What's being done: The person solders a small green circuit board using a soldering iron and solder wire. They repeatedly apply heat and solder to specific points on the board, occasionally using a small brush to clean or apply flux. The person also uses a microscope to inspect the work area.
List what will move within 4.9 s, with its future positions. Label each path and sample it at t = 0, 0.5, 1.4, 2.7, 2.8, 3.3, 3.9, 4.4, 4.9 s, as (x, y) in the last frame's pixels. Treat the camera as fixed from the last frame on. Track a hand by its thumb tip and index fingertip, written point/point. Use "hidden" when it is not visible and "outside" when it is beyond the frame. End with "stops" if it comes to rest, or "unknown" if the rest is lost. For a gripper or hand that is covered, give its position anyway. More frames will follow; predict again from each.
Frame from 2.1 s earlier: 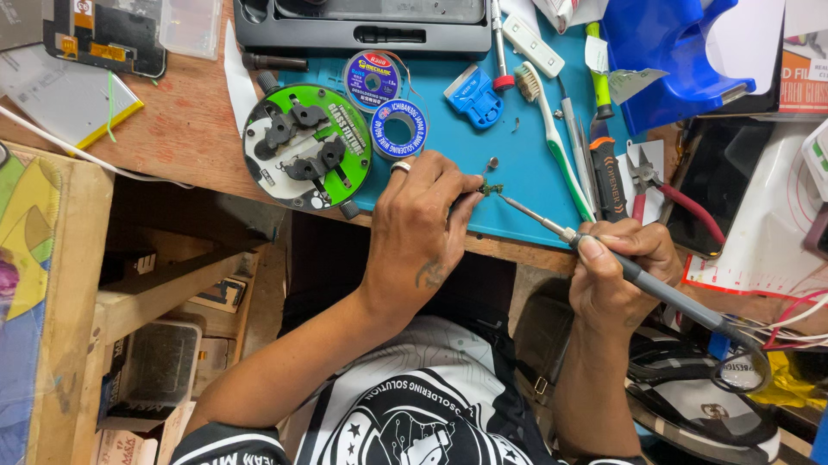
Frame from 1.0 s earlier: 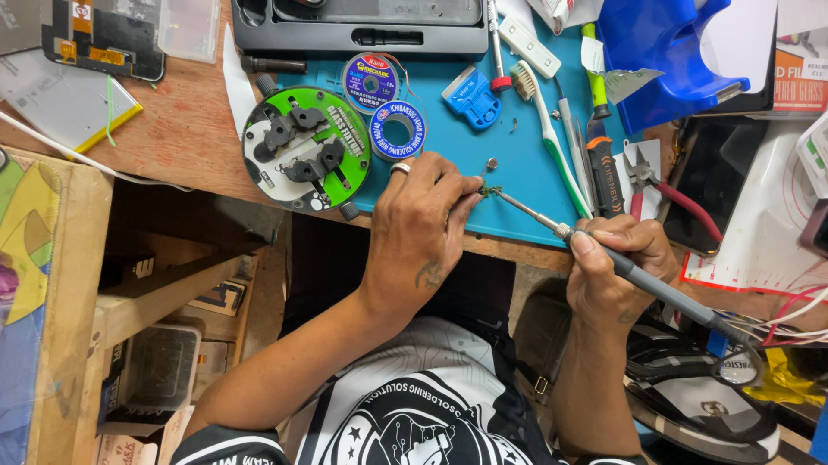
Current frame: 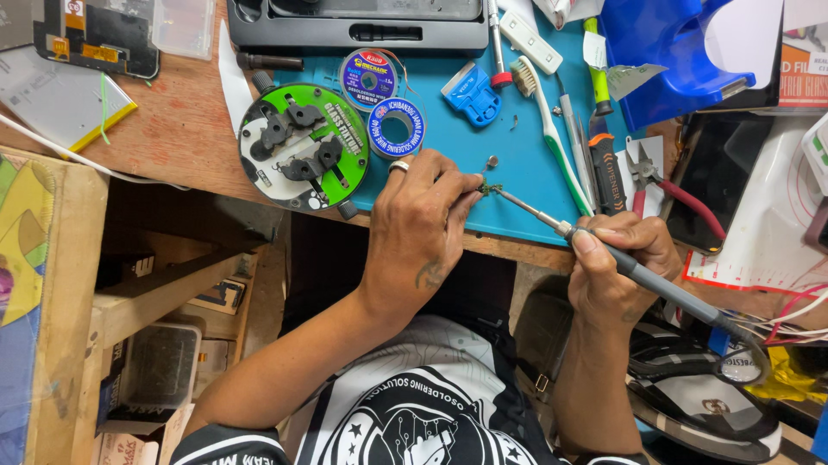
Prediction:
right hand: (584, 233)/(608, 244) (579, 233)/(604, 244) (612, 239)/(627, 238) (596, 251)/(615, 253) (594, 247)/(610, 254) (586, 248)/(604, 253) (589, 245)/(604, 252) (583, 242)/(603, 247) (590, 236)/(606, 246)

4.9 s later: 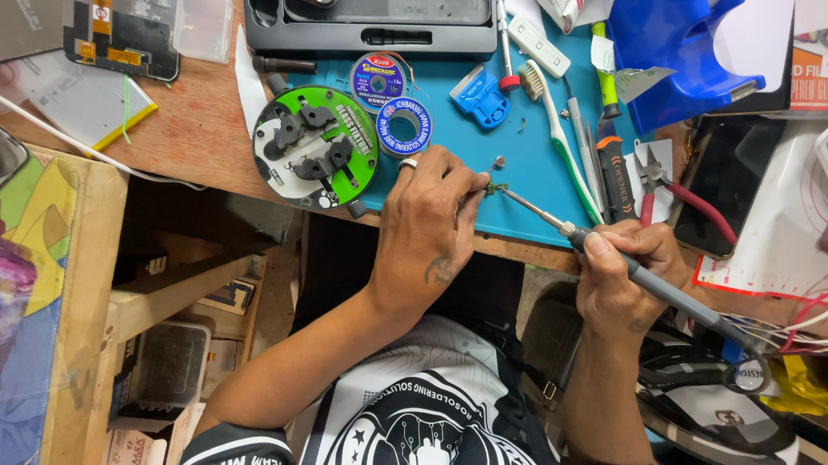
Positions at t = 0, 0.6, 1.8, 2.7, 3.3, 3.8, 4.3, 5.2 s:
right hand: (599, 240)/(614, 250) (593, 242)/(613, 250) (588, 246)/(612, 250) (600, 247)/(620, 254) (585, 248)/(611, 253) stops

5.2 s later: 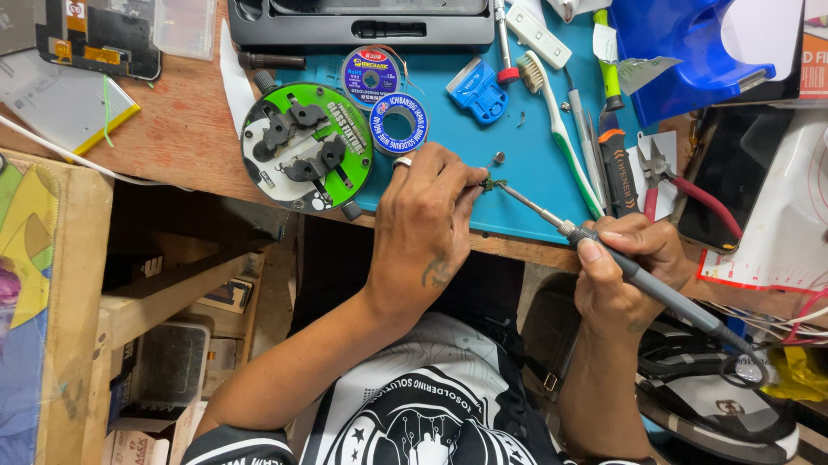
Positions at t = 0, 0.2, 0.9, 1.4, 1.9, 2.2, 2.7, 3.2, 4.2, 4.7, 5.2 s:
grey soldering iron: (626, 267) (629, 265) (645, 269) (622, 271) (614, 266) (615, 265) (617, 266) (665, 308) hidden hidden hidden
left hand: (473, 191)/(478, 178) (473, 191)/(478, 178) (471, 190)/(475, 177) (463, 187)/(466, 171) (468, 189)/(471, 174) (472, 189)/(472, 174) (471, 188)/(473, 175) (458, 188)/(459, 173) (277, 100)/(262, 84) unknown
right hand: (588, 242)/(614, 248) (592, 238)/(615, 244) (612, 246)/(630, 249) (587, 243)/(609, 246) (575, 239)/(603, 240) (575, 239)/(604, 242) (575, 240)/(605, 244) (629, 287)/(647, 285) unknown

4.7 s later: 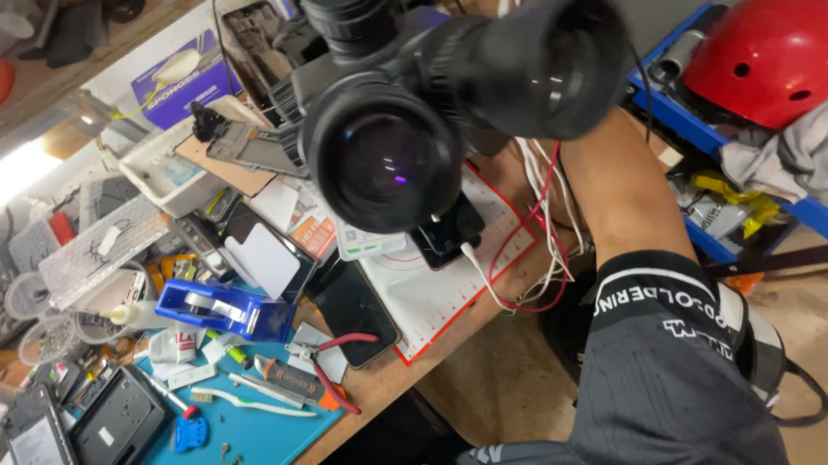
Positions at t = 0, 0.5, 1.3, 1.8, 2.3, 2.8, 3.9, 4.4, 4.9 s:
silver-handled precision knife: (265, 390) (265, 390) (265, 390) (265, 390) (265, 390) (265, 390) (261, 366) (282, 444) (279, 451)
right hand: (487, 6)/(498, 9) outside (547, 26)/(557, 23) (499, 350)/(520, 338) (318, 329)/(319, 319) (348, 368)/(336, 360) (308, 343)/(311, 335) (341, 413)/(322, 404) (342, 418)/(316, 414)

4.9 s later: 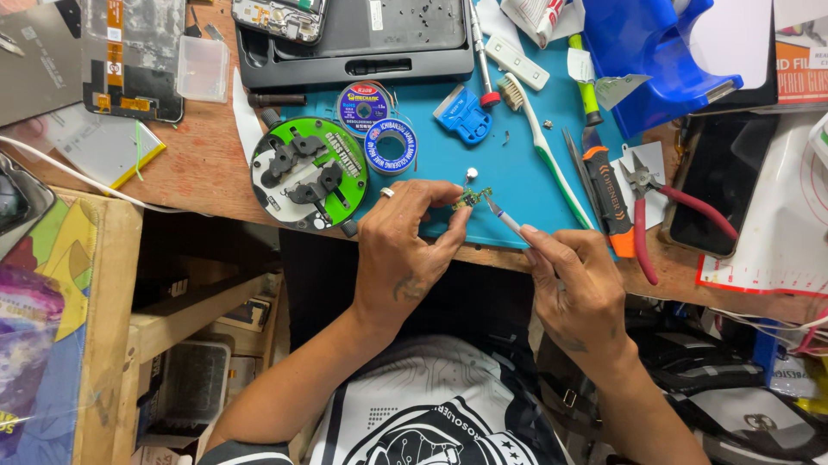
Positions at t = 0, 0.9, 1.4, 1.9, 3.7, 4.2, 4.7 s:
small green circuit board: (472, 198) (472, 198) (472, 199) (472, 198) hidden hidden (334, 144)
silver-handled precision knife: (519, 230) (520, 229) (522, 231) (518, 232) hidden hidden outside

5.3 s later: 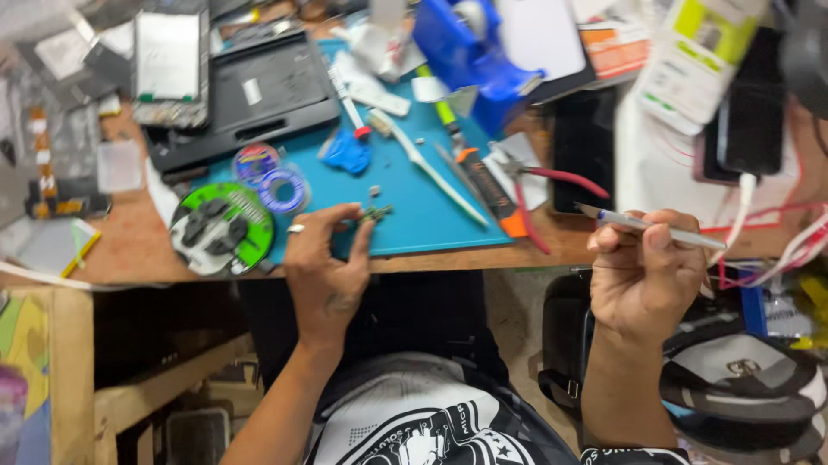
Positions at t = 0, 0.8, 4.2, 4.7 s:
silver-handled precision knife: (647, 227) (453, 254) hidden hidden
left hand: (368, 223)/(352, 209) (386, 225)/(372, 210) unknown
right hand: (661, 227)/(650, 226) (440, 253)/(449, 245) unknown

